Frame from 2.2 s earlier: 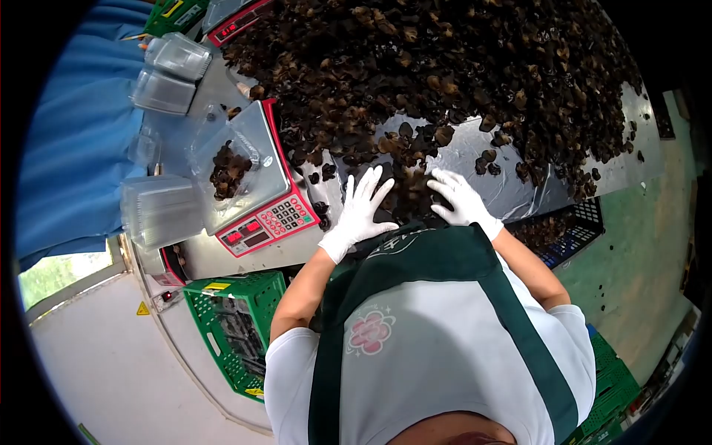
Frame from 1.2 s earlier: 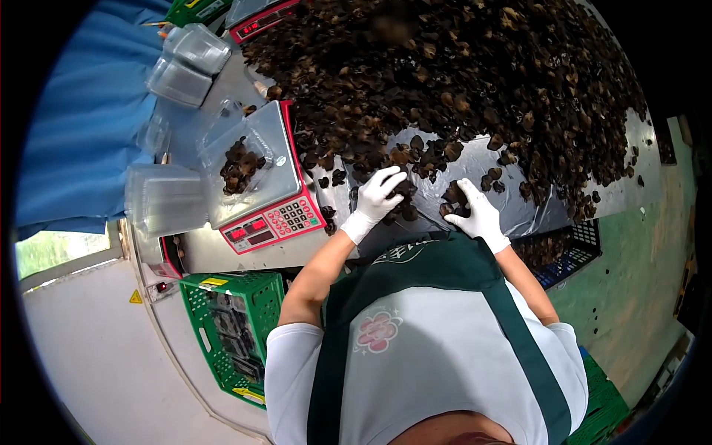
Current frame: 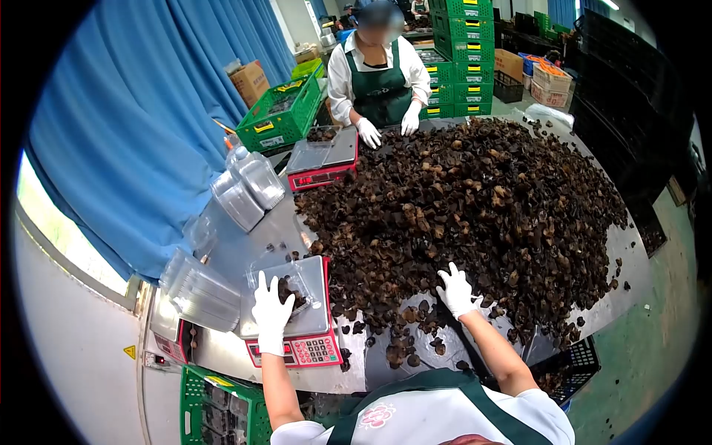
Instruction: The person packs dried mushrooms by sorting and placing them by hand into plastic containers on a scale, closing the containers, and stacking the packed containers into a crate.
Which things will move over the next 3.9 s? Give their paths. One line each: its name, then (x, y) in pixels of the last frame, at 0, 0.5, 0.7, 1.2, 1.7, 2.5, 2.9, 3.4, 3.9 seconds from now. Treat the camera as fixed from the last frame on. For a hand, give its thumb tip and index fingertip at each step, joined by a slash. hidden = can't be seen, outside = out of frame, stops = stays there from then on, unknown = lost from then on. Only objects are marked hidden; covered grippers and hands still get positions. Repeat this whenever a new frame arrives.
handful of dark dried mushrooms: hidden hidden hidden hidden hidden (406, 351) (428, 347) (413, 347) (361, 325)
left hand: (293, 299)/(277, 280) (423, 310)/(410, 279) (422, 294)/(417, 279) (419, 309)/(419, 299) (417, 307)/(420, 293) (395, 364)/(394, 343) (423, 371)/(433, 345) (410, 351)/(423, 337) (369, 322)/(363, 308)
right hand: (438, 290)/(440, 273) (450, 294)/(450, 281) (436, 293)/(442, 272) (437, 301)/(440, 289) (425, 298)/(424, 292) (429, 360)/(427, 331) (439, 351)/(440, 328) (443, 347)/(444, 331) (426, 355)/(425, 336)

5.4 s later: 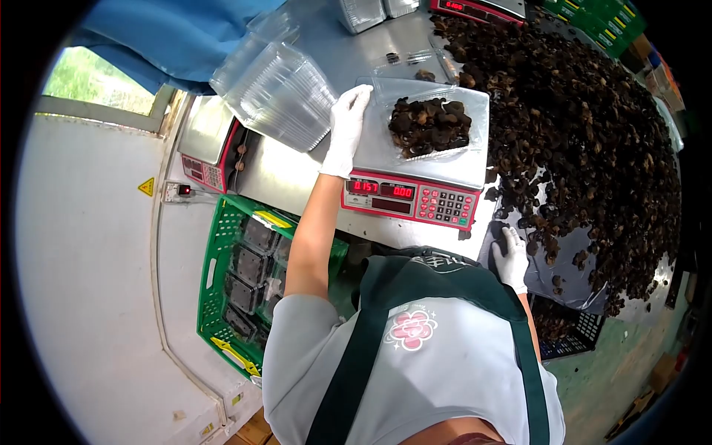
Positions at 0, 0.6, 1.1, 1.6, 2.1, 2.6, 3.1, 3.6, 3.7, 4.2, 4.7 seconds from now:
left hand: (366, 92)/(368, 89) (384, 93)/(383, 86) (408, 115)/(404, 100) (394, 110)/(390, 95) (357, 99)/(352, 87) (380, 103)/(372, 88) (381, 104)/(374, 90) (382, 101)/(377, 89) (380, 101)/(375, 88) (385, 102)/(378, 90) (376, 104)/(370, 91)
right hand: (496, 244)/(506, 226) (518, 176)/(524, 163) (453, 116)/(451, 101) (464, 122)/(467, 116) (606, 247)/(608, 245) (552, 253)/(568, 254) (537, 257)/(561, 259) (527, 233)/(551, 227) (534, 231)/(547, 229) (533, 169)/(539, 159) (459, 137)/(466, 99)

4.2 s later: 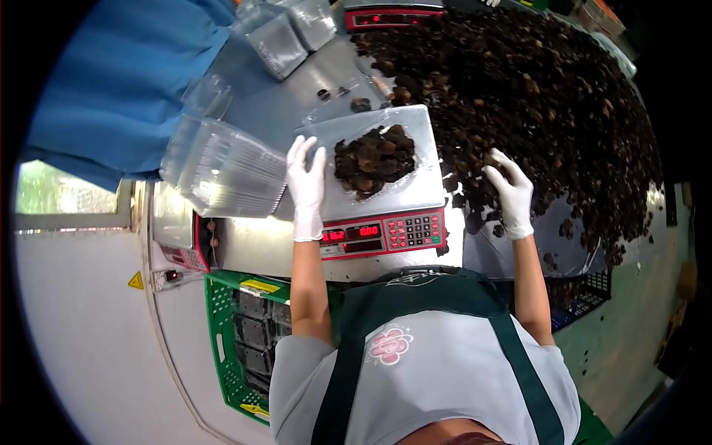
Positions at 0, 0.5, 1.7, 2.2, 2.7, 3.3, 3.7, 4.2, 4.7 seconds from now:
clear plastic clamshell container: (374, 159) (372, 158) (376, 157) (380, 157) (397, 228) (371, 274) (336, 276) (296, 363) hidden
left hand: (323, 151)/(313, 140) (315, 156)/(306, 144) (333, 169)/(324, 154) (347, 195)/(343, 188) (352, 223)/(345, 208) (313, 271)/(303, 269) (286, 323)/(289, 290) (276, 344)/(289, 343) (220, 263)/(203, 257)
right hand: (488, 170)/(492, 156) (403, 165)/(400, 123) (449, 136)/(448, 126) (428, 168)/(427, 168) (445, 201)/(445, 199) (413, 237)/(412, 246) (366, 294)/(359, 281) (355, 314)/(352, 310) (395, 284)/(398, 283)

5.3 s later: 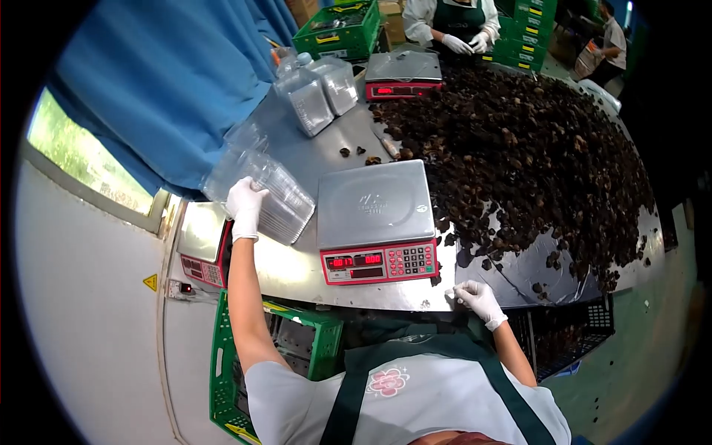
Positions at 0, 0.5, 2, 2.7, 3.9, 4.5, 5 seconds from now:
clear plastic clamshell container: (256, 187) (332, 178) (367, 208) stops
left hand: (266, 192)/(252, 192) (370, 214)/(363, 209) (510, 203)/(508, 191) (538, 245)/(542, 231) (507, 264)/(508, 255) (521, 264)/(525, 243) (512, 271)/(513, 230)
right hand: (457, 290)/(454, 292) (490, 290)/(487, 291) (532, 233)/(541, 210) (548, 231)/(556, 222) (526, 278)/(524, 269) (528, 250)/(529, 239) (537, 264)/(550, 246)

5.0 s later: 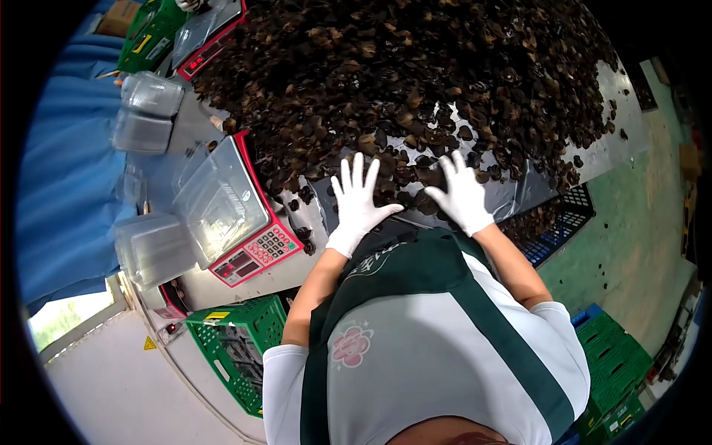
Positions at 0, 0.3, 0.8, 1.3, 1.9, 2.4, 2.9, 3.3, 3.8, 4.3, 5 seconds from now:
handful of dark dried mushrooms: hidden hidden (395, 207) (420, 189) (363, 183) (205, 212) (212, 208) (211, 218) stops
handful of dark dried mushrooms: hidden hidden hidden hidden hidden hidden hidden (364, 177) (380, 159) (343, 170) (189, 210)
left hand: (397, 208)/(375, 159) (380, 231)/(375, 209) (387, 233)/(363, 184) (429, 207)/(438, 164) (374, 176)/(372, 172) (204, 193)/(196, 192) (229, 196)/(196, 187) (381, 208)/(337, 169) (387, 170)/(375, 134) (349, 165)/(347, 155) (191, 205)/(184, 200)
right hand: (430, 189)/(445, 158) (397, 225)/(387, 207) (434, 220)/(437, 171) (428, 200)/(439, 154) (431, 217)/(434, 173) (382, 192)/(376, 152) (410, 175)/(409, 137) (386, 172)/(383, 130) (383, 173)/(391, 132) (408, 190)/(414, 154) (394, 211)/(395, 179)

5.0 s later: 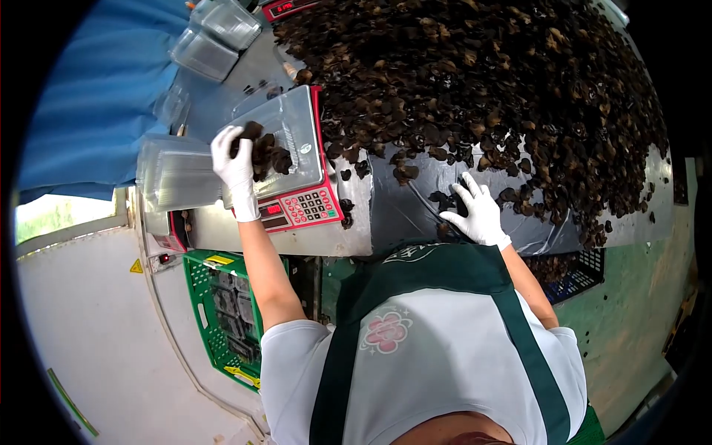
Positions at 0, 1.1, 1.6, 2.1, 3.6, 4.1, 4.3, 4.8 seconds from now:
left hand: (246, 138)/(241, 130) (207, 174)/(210, 167) (228, 185)/(224, 172) (237, 179)/(236, 175) (221, 158)/(219, 150) (214, 165)/(212, 157) (207, 158)/(205, 151) (213, 131)/(214, 123)
right hand: (445, 213)/(456, 184) (427, 108)/(430, 84) (418, 113)/(422, 105) (260, 126)/(262, 117) (349, 126)/(354, 113) (270, 137)/(270, 120) (335, 113)/(342, 89) (405, 122)/(401, 111)

